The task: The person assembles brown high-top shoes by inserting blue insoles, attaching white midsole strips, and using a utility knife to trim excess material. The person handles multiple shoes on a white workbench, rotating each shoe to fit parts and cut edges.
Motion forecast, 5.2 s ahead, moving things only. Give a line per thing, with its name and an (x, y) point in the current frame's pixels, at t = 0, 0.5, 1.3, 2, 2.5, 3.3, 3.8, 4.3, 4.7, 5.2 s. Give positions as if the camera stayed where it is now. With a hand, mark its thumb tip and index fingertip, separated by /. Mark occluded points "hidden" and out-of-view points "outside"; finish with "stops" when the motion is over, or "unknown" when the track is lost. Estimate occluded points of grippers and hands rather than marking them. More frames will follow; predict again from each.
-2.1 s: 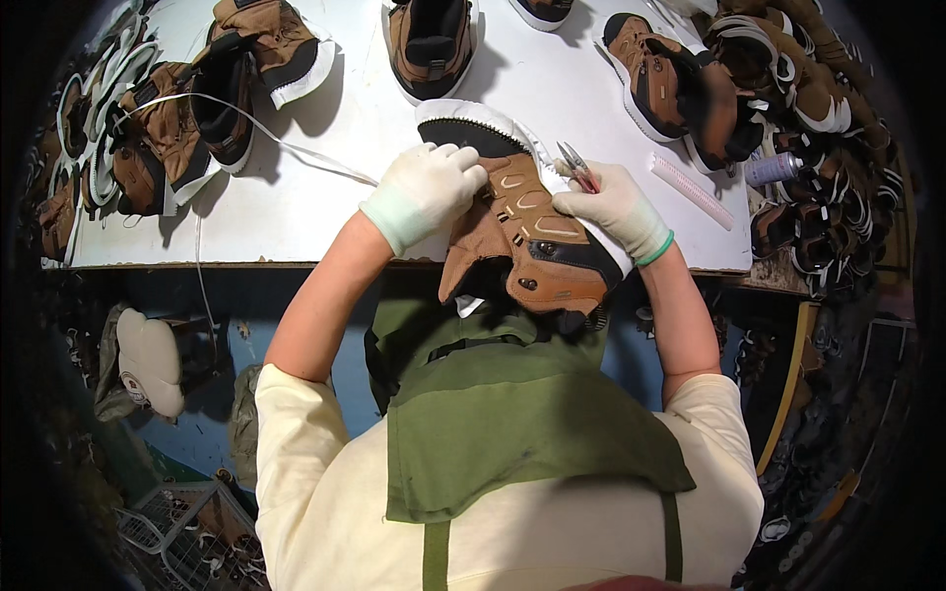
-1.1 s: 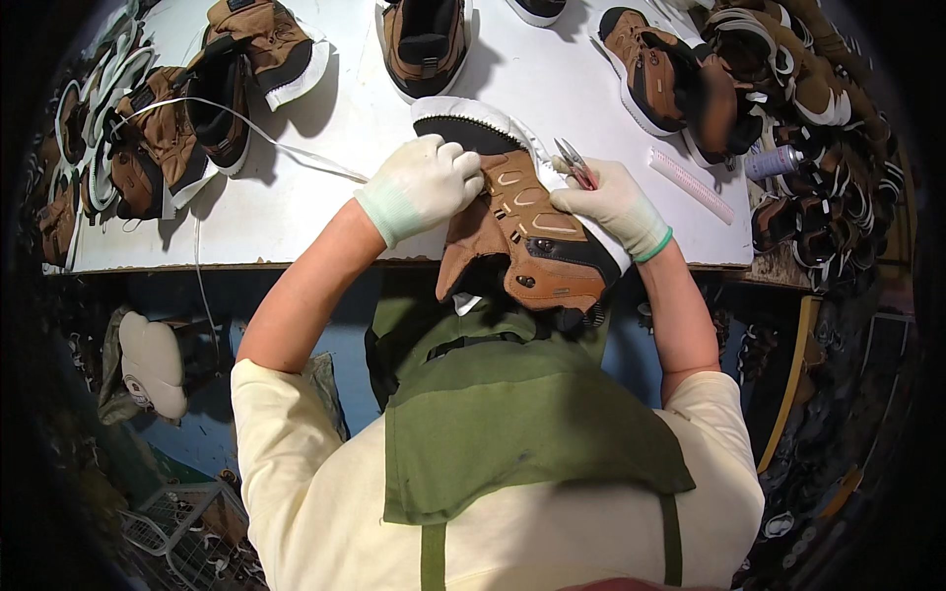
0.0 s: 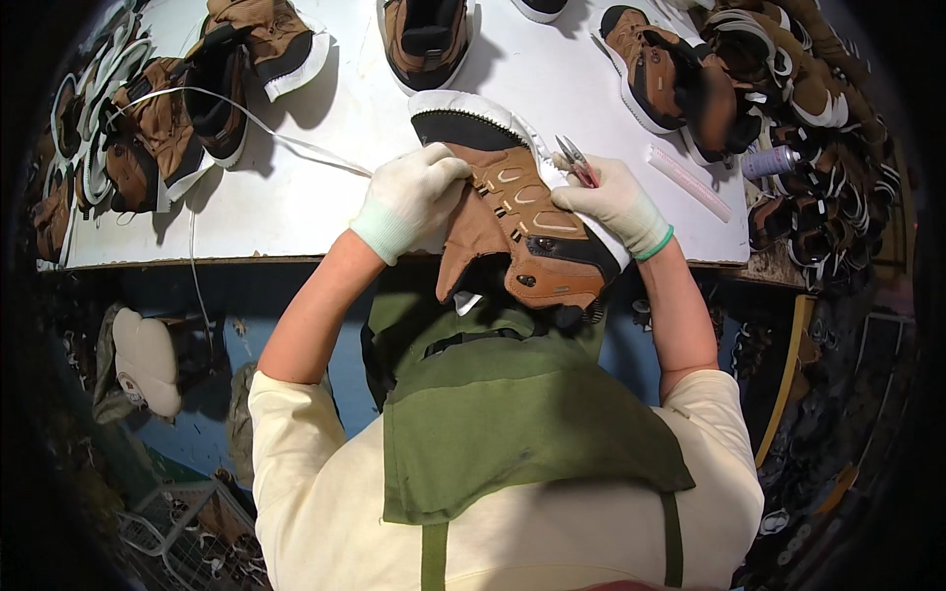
red-handled thread snips: (578, 164) (575, 166) (575, 167) (589, 163) (531, 129) (501, 143) (498, 146) (497, 157) (492, 179) (492, 181)
left hand: (453, 183)/(461, 170) (456, 188)/(454, 184) (477, 196)/(480, 187) (465, 197)/(448, 179) (473, 194)/(459, 187) (455, 194)/(449, 191) (482, 199)/(464, 192) (460, 194)/(452, 191) stops
right hand: (552, 196)/(550, 173) (550, 202)/(546, 176) (549, 201)/(543, 172) (563, 187)/(561, 154) (547, 150)/(530, 129) (500, 166)/(505, 138) (498, 166)/(505, 138) (499, 174)/(503, 146) (504, 192)/(511, 172) (503, 191)/(508, 174)

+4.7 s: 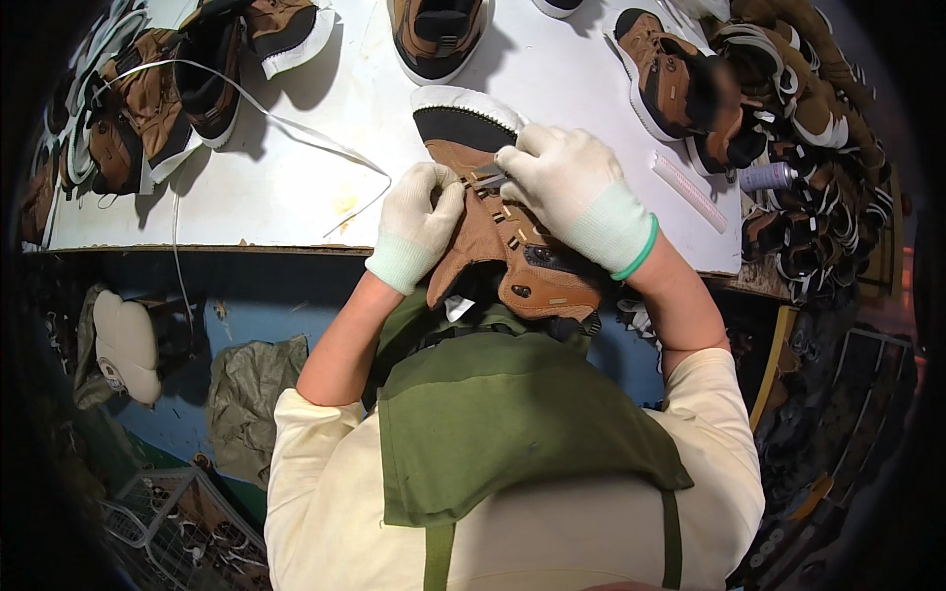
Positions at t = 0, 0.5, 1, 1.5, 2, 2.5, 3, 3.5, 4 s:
red-handled thread snips: (498, 176) (497, 178) (499, 177) (501, 177) (509, 167) (503, 155) (505, 165) (505, 168) (500, 173)
left hand: (456, 184)/(447, 184) (459, 183)/(451, 181) (461, 177)/(453, 175) (461, 176)/(455, 173) (434, 176)/(431, 175) (399, 261)/(407, 239) (464, 173)/(462, 165) (465, 174)/(461, 168) (450, 172)/(452, 160)
right hand: (510, 191)/(518, 170) (508, 189)/(514, 172) (509, 189)/(514, 171) (513, 185)/(516, 171) (515, 179)/(521, 158) (508, 173)/(513, 149) (512, 181)/(517, 156) (510, 185)/(520, 161) (509, 186)/(518, 168)

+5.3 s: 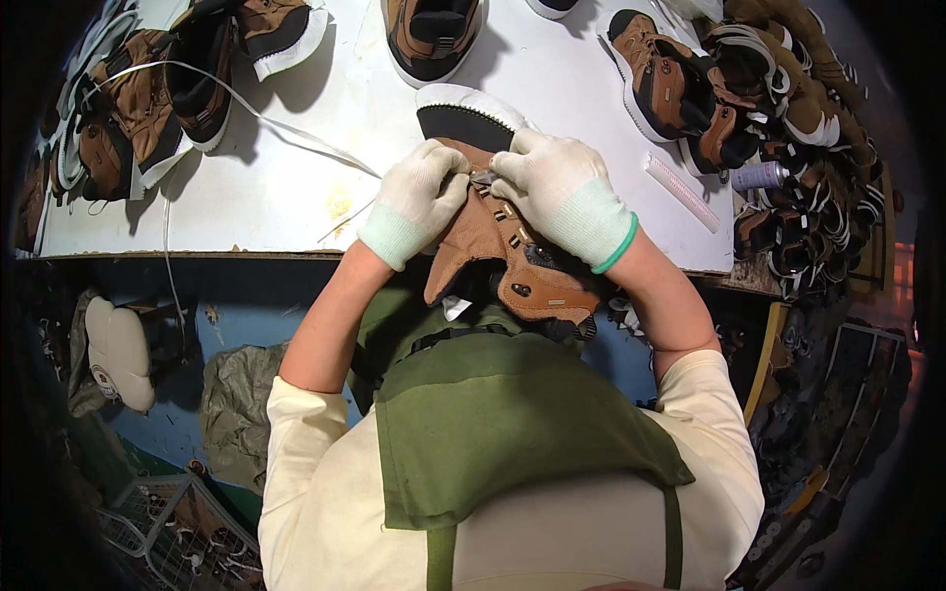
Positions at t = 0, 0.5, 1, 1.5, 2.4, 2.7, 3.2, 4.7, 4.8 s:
brown high-top shoe upper with white edging: (510, 219) (509, 218) (511, 217) (514, 212) (548, 196) (597, 190) (626, 198) (676, 211) (674, 210)
red-handled thread snips: (491, 179) (489, 178) (491, 176) (594, 133) (621, 172) (663, 195) (681, 210) hidden hidden
left hand: (460, 178)/(456, 167) (460, 178)/(458, 166) (451, 164)/(449, 155) (353, 322)/(350, 328) (481, 280)/(477, 219) (515, 283)/(536, 225) (549, 290)/(583, 221) (627, 191)/(627, 189) (625, 191)/(626, 194)
right hand: (502, 186)/(504, 169) (501, 185)/(506, 175) (501, 183)/(507, 171) (561, 138)/(564, 139) (586, 190)/(577, 174) (627, 206)/(617, 187) (644, 214)/(642, 203) (638, 240)/(627, 224) (633, 241)/(623, 224)

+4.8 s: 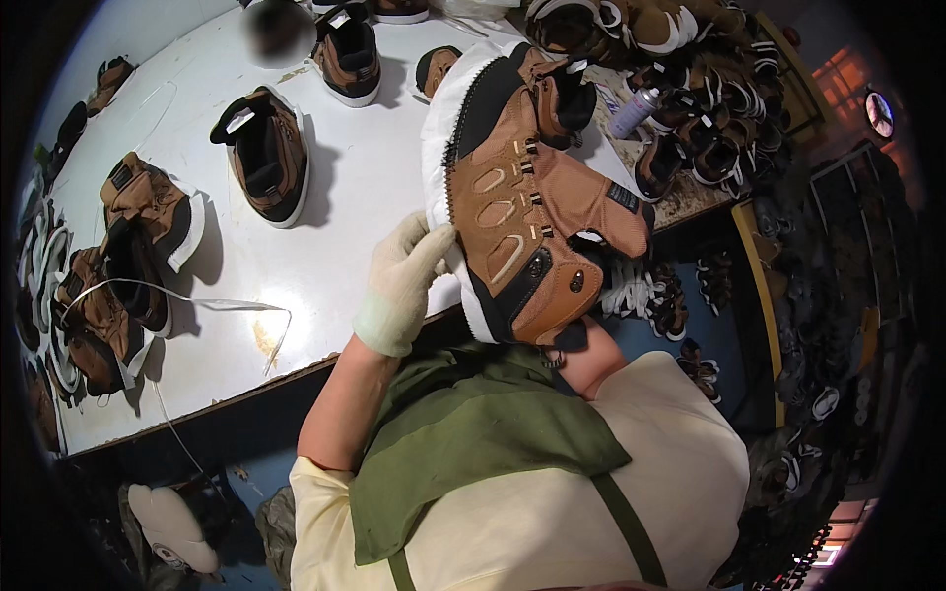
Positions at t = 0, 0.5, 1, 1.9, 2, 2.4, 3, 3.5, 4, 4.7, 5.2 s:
brown high-top shoe upper with white edging: (520, 207) (514, 208) (501, 209) (458, 217) (450, 216) (426, 238) (459, 231) (468, 229) stops
left hand: (443, 226)/(459, 224) (442, 232)/(456, 235) (402, 229)/(380, 207) (420, 253)/(415, 249) (412, 253)/(408, 249) (377, 244)/(372, 244) (432, 214)/(422, 213) (443, 211)/(434, 209) (453, 207)/(444, 204) stops
right hand: (510, 253)/(496, 243) (503, 258)/(488, 248) (495, 260)/(478, 250) (472, 255)/(454, 246) (467, 252)/(449, 244) (451, 215)/(437, 214) (479, 168)/(462, 170) (491, 219)/(488, 196) (486, 224)/(483, 208) (480, 223)/(477, 211) (478, 221)/(476, 210)

